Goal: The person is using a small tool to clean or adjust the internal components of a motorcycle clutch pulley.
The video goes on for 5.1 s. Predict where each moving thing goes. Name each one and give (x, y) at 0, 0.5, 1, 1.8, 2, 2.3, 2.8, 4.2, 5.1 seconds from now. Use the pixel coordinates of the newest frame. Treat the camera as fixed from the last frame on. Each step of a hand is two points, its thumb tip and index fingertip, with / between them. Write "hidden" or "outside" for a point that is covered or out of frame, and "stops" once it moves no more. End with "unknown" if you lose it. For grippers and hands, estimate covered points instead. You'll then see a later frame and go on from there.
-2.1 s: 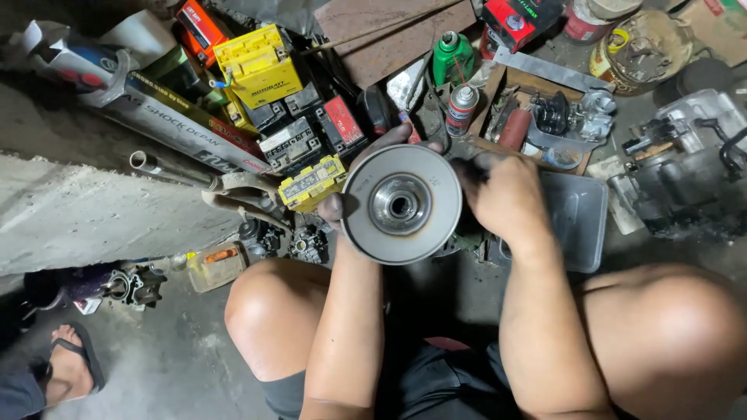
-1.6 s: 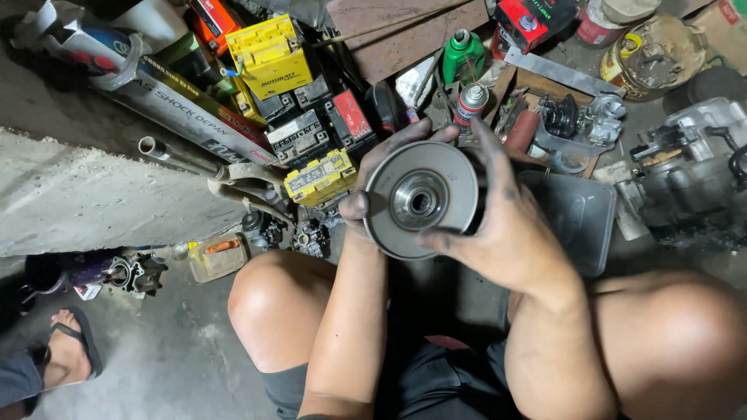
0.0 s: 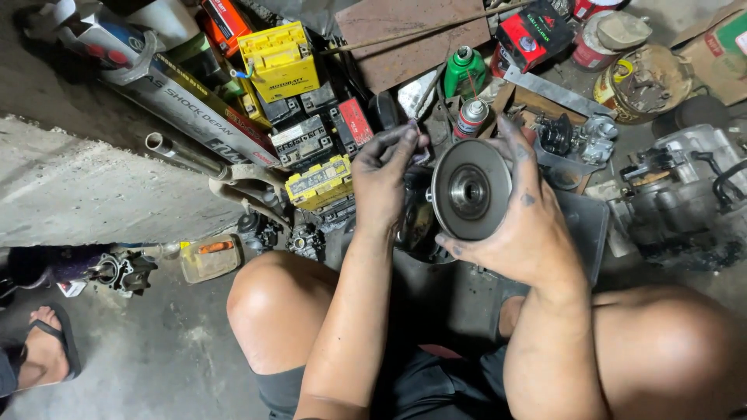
silver pulley half with long shaft: (469, 190) (472, 182) (498, 178) (509, 170) (510, 163) (507, 177) (530, 199) (606, 234) (602, 223)
left hand: (410, 140)/(412, 126) (402, 132)/(447, 131) (444, 227)/(447, 105) (505, 231)/(472, 122) (488, 196)/(470, 139) (494, 186)/(481, 142) (528, 192)/(508, 164) (615, 229)/(592, 204) (608, 215)/(581, 200)
right hand: (449, 241)/(507, 122) (447, 236)/(521, 113) (530, 214)/(522, 106) (582, 173)/(525, 131) (572, 173)/(511, 123) (569, 174)/(511, 134) (580, 184)/(536, 164) (531, 270)/(547, 273) (524, 277)/(533, 280)

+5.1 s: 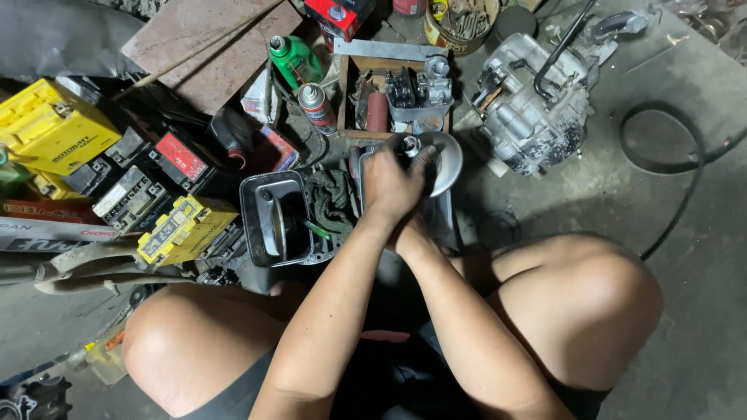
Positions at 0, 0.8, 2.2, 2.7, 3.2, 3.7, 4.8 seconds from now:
silver pulley half with long shaft: (433, 161) (428, 169) (432, 164) (428, 171) (429, 177) (426, 171) (374, 202)
left hand: (431, 151)/(408, 143) (432, 172)/(413, 154) (434, 162)/(410, 149) (419, 177)/(407, 162) (413, 175)/(412, 170) (411, 169)/(408, 164) (262, 238)/(249, 234)
right hand: (405, 236)/(419, 234) (401, 238)/(408, 239) (391, 237)/(401, 229) (395, 238)/(401, 231) (404, 240)/(411, 238) (405, 241)/(411, 238) (300, 238)/(303, 211)

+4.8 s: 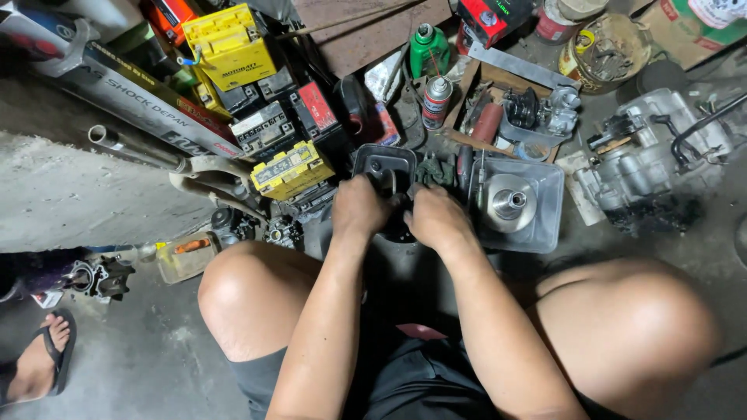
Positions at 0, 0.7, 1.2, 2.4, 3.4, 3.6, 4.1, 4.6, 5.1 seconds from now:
gray pulley half with wide center bore: (386, 187) (385, 188) (388, 192) (383, 198) (384, 193) (384, 192) (386, 195) (381, 191) (374, 171)
small brush with green and black handle: hidden hidden hidden (449, 175) (458, 168) (442, 174) (420, 172) (422, 175) (427, 161)
left hand: (384, 202)/(370, 195) (398, 215)/(373, 205) (402, 218)/(374, 210) (402, 221)/(370, 212) (397, 202)/(369, 202) (397, 199)/(369, 202) (402, 199)/(374, 203) (395, 186)/(366, 195) (386, 166)/(367, 178)
right hand: (409, 216)/(415, 194) (436, 202)/(430, 197) (443, 191)/(437, 184) (478, 188)/(476, 183) (470, 179)/(480, 176) (458, 190)/(464, 185) (432, 173)/(433, 171) (433, 178)/(437, 173) (444, 169)/(453, 172)

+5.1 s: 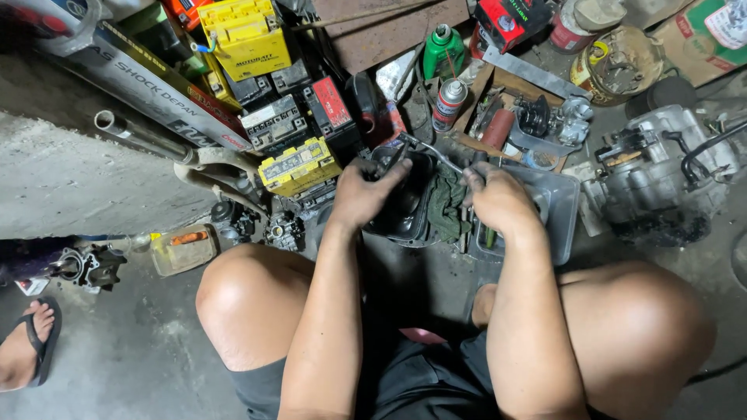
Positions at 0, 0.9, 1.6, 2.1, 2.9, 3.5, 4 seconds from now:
gray pulley half with wide center bore: (389, 170) (411, 177) (381, 170) (369, 152) (373, 170) (368, 165) (400, 174)
small brush with green and black handle: (449, 162) (446, 153) (425, 155) (459, 147) (449, 179) (451, 167) (438, 199)
left hand: (409, 168)/(385, 179) (420, 216)/(397, 169) (323, 168)/(366, 138) (312, 142)/(354, 114) (313, 160)/(365, 134) (300, 157)/(362, 121) (336, 144)/(403, 139)
right hand: (470, 172)/(476, 174) (442, 170)/(439, 180) (414, 179)/(410, 184) (468, 153)/(470, 156) (445, 181)/(458, 177) (466, 171)/(474, 178) (457, 195)/(461, 195)

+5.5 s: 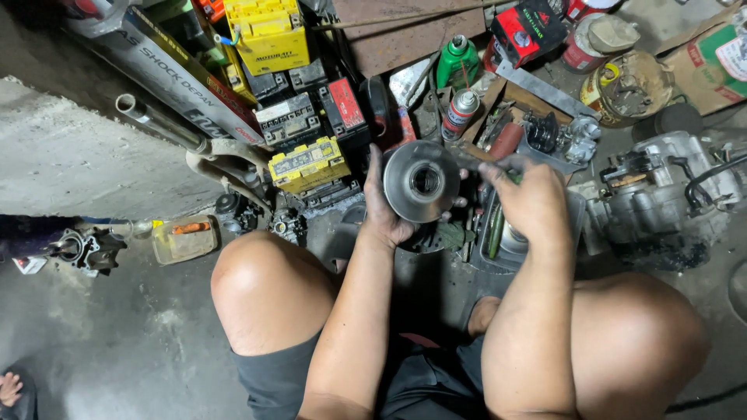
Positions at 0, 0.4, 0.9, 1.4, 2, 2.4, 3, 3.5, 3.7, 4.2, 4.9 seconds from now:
gray pulley half with wide center bore: (421, 181) (420, 179) (425, 178) (430, 180) (423, 176) (414, 172) (402, 173) (412, 175) (418, 178) (413, 178) (410, 176)
small brush with green and black handle: (479, 167) (474, 163) (462, 180) (465, 187) (475, 175) (471, 178) (478, 190) (467, 188) (460, 189) stops
left hand: (370, 144)/(428, 151) (366, 143)/(426, 149) (373, 145)/(426, 145) (381, 147)/(433, 149) (375, 143)/(427, 142) (364, 143)/(412, 137) (350, 144)/(402, 132) (363, 148)/(415, 134) stops
right hand: (485, 171)/(493, 176) (491, 174)/(496, 179) (484, 183)/(488, 190) (487, 191)/(488, 192) (501, 184)/(504, 186) (495, 186)/(498, 189) (502, 196)/(503, 200) (489, 193)/(492, 199) (483, 192)/(485, 196) (491, 197)/(494, 200) (486, 197)/(488, 198)

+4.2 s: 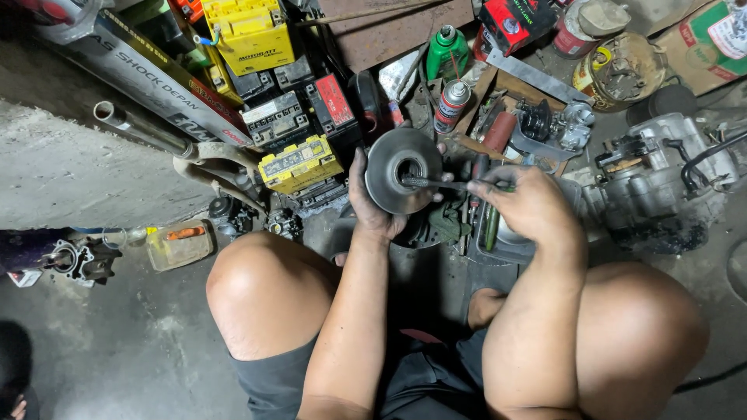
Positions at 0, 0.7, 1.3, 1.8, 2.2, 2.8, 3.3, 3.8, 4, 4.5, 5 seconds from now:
small brush with green and black handle: (458, 186) (452, 184) (459, 167) (451, 180) (454, 184) (448, 174) (461, 166) (469, 165) (453, 161) (460, 156) (460, 149)
left hand: (355, 145)/(407, 128) (354, 142)/(406, 127) (339, 140)/(396, 128) (354, 140)/(411, 134) (354, 143)/(409, 129) (349, 145)/(401, 134) (344, 142)/(397, 129) (347, 140)/(398, 130) (360, 147)/(406, 131) (358, 144)/(405, 140) (348, 144)/(390, 141)
right hand: (484, 187)/(488, 189) (479, 187)/(481, 187) (479, 174)/(477, 173) (472, 179)/(465, 177) (474, 182)/(466, 180) (469, 175)/(463, 174) (485, 171)/(479, 171) (480, 167)/(474, 167) (472, 166)/(466, 167) (474, 166)/(471, 170) (467, 163)/(459, 155)

